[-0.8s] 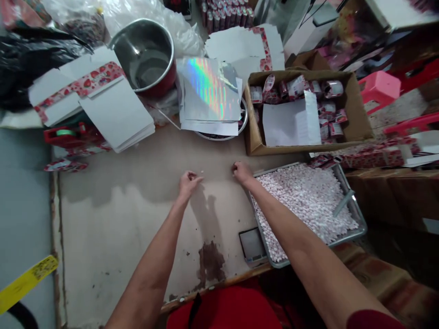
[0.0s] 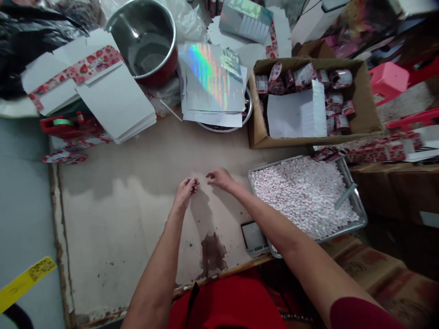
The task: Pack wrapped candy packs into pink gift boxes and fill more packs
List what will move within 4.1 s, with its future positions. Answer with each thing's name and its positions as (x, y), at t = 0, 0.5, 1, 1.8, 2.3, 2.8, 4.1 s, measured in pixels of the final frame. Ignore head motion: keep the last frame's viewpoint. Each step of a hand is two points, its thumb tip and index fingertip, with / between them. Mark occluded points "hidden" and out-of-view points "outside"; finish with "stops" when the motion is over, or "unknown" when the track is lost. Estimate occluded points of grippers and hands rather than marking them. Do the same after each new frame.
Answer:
left hand: (196, 177)/(194, 182) (234, 183)/(232, 187) (214, 216)/(208, 209) (235, 269)/(235, 244) (232, 260)/(231, 238) (229, 256)/(224, 242) (198, 228)/(191, 218)
right hand: (209, 180)/(206, 176) (254, 212)/(251, 206) (335, 271)/(331, 264) outside outside outside (285, 278)/(278, 268)

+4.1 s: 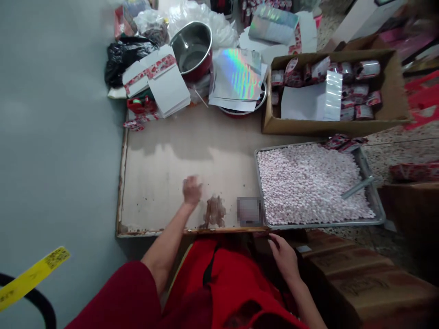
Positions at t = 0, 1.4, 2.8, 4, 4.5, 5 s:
metal tray of pale pink candies: (317, 184) (317, 184) (288, 179) (304, 183) stops
narrow metal scoop: (358, 187) (358, 187) (358, 187) (328, 205) stops
red and white candy pouch: (335, 143) (335, 143) (335, 143) (320, 151) (341, 173) (327, 170)
left hand: (205, 187)/(201, 179) (232, 104)/(234, 102) unknown
right hand: (270, 241)/(267, 236) (297, 213)/(291, 211) (360, 226)/(355, 220) (338, 212)/(329, 208) (332, 206)/(322, 203) (332, 205)/(326, 206)

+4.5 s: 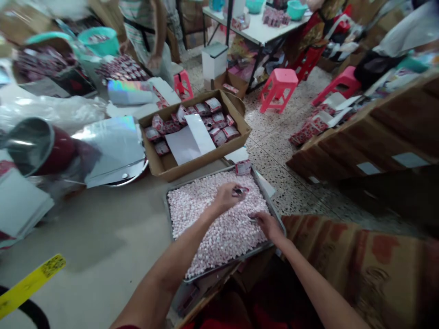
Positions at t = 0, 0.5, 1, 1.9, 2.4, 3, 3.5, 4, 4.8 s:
narrow metal scoop: (254, 219) (252, 218) (251, 216) (222, 203) (257, 211) (228, 210) (211, 205) (269, 220) (228, 213)
red and white candy pouch: (152, 134) (153, 130) (154, 126) (200, 205) (209, 205) (204, 204) (200, 209) (171, 211) (197, 208)
left hand: (243, 197)/(242, 190) (165, 139)/(161, 137) (160, 123)/(156, 124) (205, 208)/(204, 201) (204, 211)/(208, 202) (199, 209)/(204, 199) (198, 212)/(203, 202) (177, 213)/(172, 207) (196, 212)/(200, 201)
right hand: (257, 218)/(251, 218) (255, 220)/(254, 221) (251, 218)/(251, 221) (235, 198)/(233, 200) (268, 208)/(265, 209) (241, 210)/(239, 210) (224, 200)/(221, 200) (282, 218)/(280, 219) (244, 212)/(243, 211)

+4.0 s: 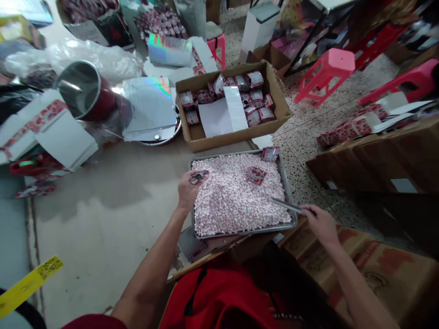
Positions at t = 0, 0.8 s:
narrow metal scoop: (287, 207) (252, 191)
red and white candy pouch: (199, 177) (223, 180)
left hand: (201, 181)/(197, 175) (218, 184)/(224, 175)
right hand: (301, 208)/(297, 208) (267, 193)/(265, 193)

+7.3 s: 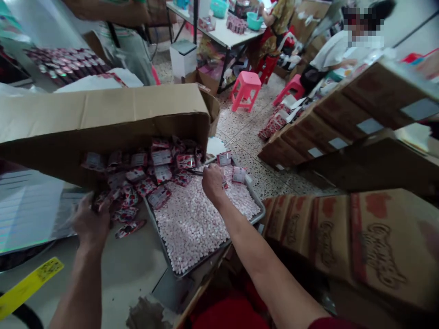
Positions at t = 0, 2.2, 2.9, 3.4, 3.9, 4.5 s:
narrow metal scoop: (196, 172) (192, 202) (228, 206) (220, 200) (232, 205) (244, 209)
red and white candy pouch: hidden (175, 208) (179, 201) (198, 205) (204, 206) (203, 203)
right hand: (208, 175)/(204, 173) (202, 199)/(198, 199) (228, 207)/(225, 209) (230, 195)/(227, 196) unknown

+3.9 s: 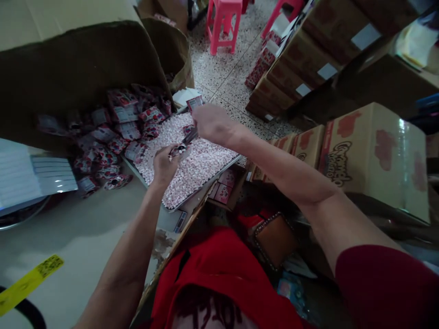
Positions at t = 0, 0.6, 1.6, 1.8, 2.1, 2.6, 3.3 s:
narrow metal scoop: (204, 146) (219, 151) (209, 154) (211, 155) (233, 152) (215, 153) (186, 155)
red and white candy pouch: (178, 151) (175, 148) (144, 168) (128, 184) (110, 213) (102, 217) (102, 217)
red and white candy pouch: (118, 182) (118, 182) (118, 182) (118, 182) (118, 182) (128, 169) (140, 153)
left hand: (180, 154)/(177, 146) (175, 151)/(172, 143) (141, 176)/(138, 166) (125, 194)/(122, 184) (109, 217)/(104, 213) (119, 168)/(116, 164) (145, 160)/(132, 146)

